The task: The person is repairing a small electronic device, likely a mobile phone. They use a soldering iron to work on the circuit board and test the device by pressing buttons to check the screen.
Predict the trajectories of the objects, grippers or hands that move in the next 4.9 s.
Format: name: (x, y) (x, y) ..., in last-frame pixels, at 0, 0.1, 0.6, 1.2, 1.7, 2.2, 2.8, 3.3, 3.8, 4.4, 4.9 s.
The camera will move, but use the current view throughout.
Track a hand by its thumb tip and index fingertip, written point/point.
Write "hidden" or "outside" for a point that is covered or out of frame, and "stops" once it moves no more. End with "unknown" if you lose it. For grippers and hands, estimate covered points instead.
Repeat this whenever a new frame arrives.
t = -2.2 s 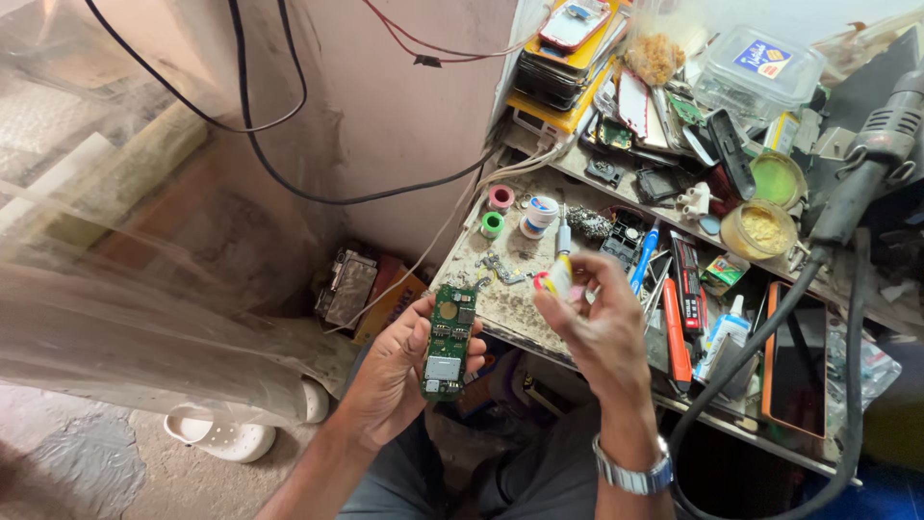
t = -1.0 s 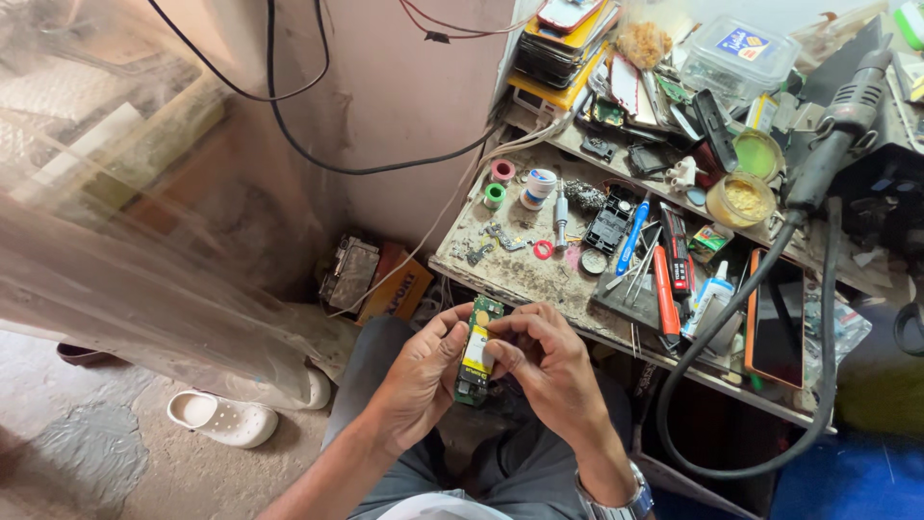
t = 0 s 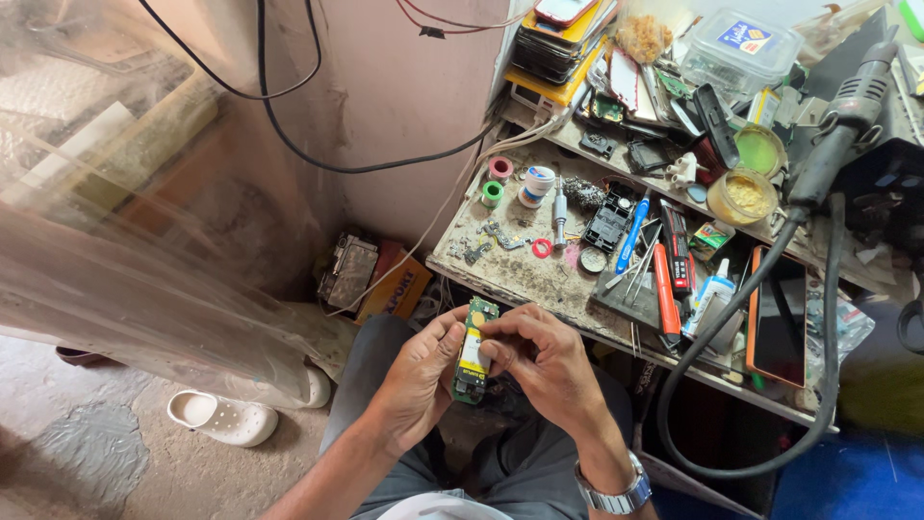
phone circuit board with screen: (475, 351) (473, 353) (512, 354) (595, 366) (543, 290) (539, 282) stops
yellow and white phone battery: (474, 351) (472, 356) (521, 365) hidden hidden hidden hidden hidden hidden hidden hidden
left hand: (453, 323)/(476, 311) (453, 324)/(478, 311) (526, 343)/(500, 273) (586, 380)/(600, 336) (538, 304)/(540, 270) (534, 297)/(534, 266) stops
right hand: (485, 348)/(484, 331) (481, 354)/(483, 332) (480, 383)/(533, 319) (565, 387)/(605, 319) (557, 316)/(550, 291) (546, 290)/(541, 284) (547, 287)/(542, 281) stops

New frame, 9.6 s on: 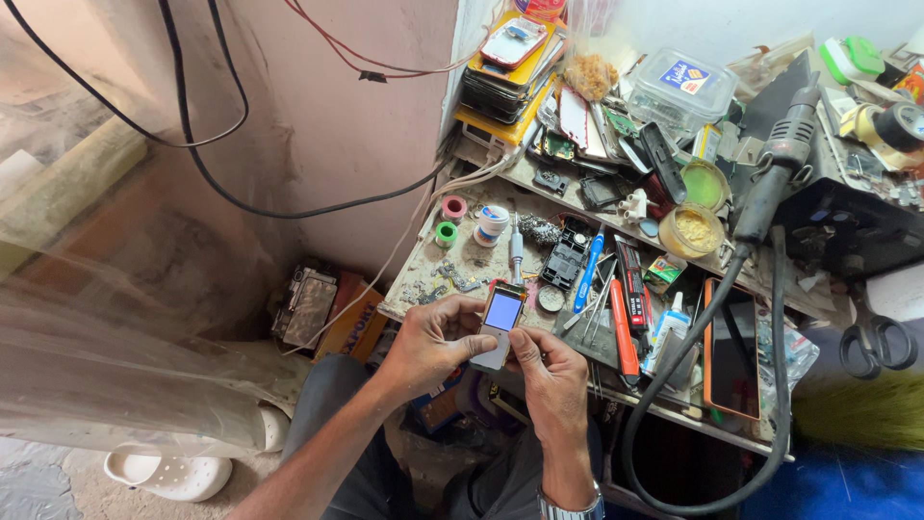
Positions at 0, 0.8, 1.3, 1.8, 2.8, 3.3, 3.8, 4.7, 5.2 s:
phone circuit board with screen: (500, 326) (498, 326) (507, 340) (515, 315) (478, 303) (476, 299) (477, 289) stops
yellow and white phone battery: hidden hidden hidden hidden (631, 317) (610, 311) stops
orange utility knife: (622, 329) (622, 329) (622, 329) (622, 329) (610, 299) (630, 322) stops
left hand: (493, 342)/(494, 308) (490, 340)/(494, 308) (499, 348)/(505, 311) (525, 333)/(510, 290) (475, 322)/(492, 282) (472, 322)/(491, 281) (426, 316)/(429, 275) outside outside
right hand: (514, 329)/(504, 325) (518, 328)/(500, 324) (517, 352)/(506, 331) (512, 341)/(509, 312) (633, 320)/(652, 303) (615, 313)/(638, 296) (525, 395)/(530, 379) unknown

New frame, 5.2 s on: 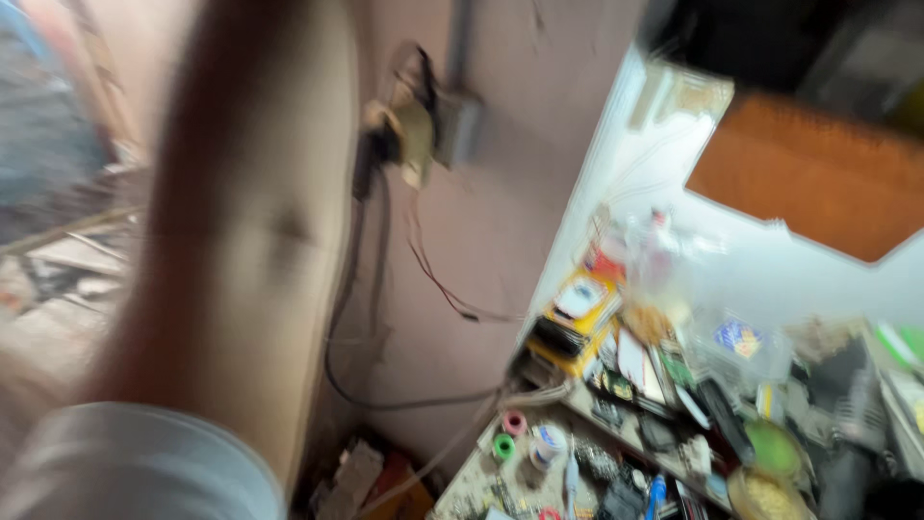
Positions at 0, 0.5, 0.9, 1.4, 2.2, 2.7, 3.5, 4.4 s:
left hand: (452, 254)/(445, 241) (503, 384)/(489, 351) outside outside outside outside outside/(573, 518) outside
right hand: (489, 493)/(498, 473) outside outside outside outside outside outside outside

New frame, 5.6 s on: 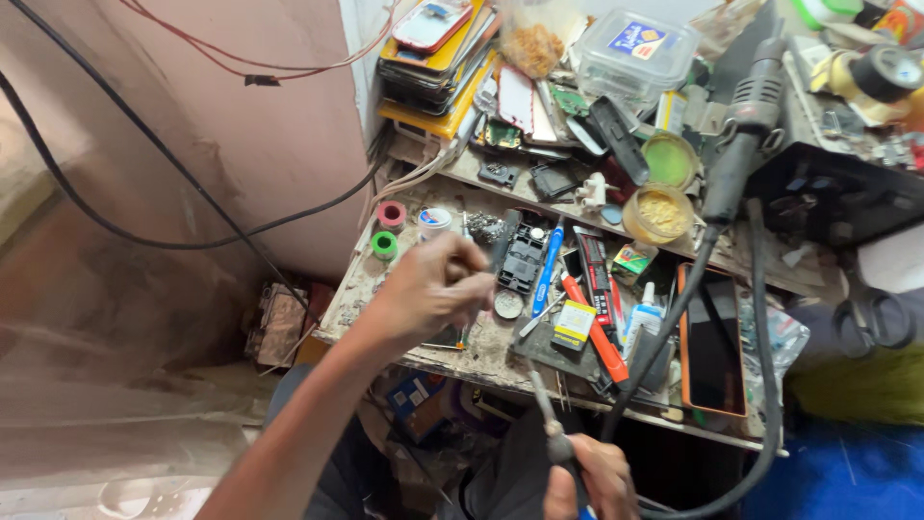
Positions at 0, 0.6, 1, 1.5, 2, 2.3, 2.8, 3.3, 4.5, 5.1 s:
blue-handled soldering iron: (560, 449) (494, 410) (487, 413) (486, 416) stops
metal tweezers: (466, 260) (405, 300) (422, 317) (429, 323) stops
left hand: (491, 279)/(485, 276) (429, 320)/(430, 302) (436, 332)/(435, 313) (439, 338)/(441, 318) (434, 340)/(442, 319) (425, 345)/(442, 320) (432, 344)/(442, 320) stops
right hand: (556, 462)/(580, 442) (487, 414)/(504, 395) (484, 421)/(495, 401) (484, 425)/(495, 405) stops

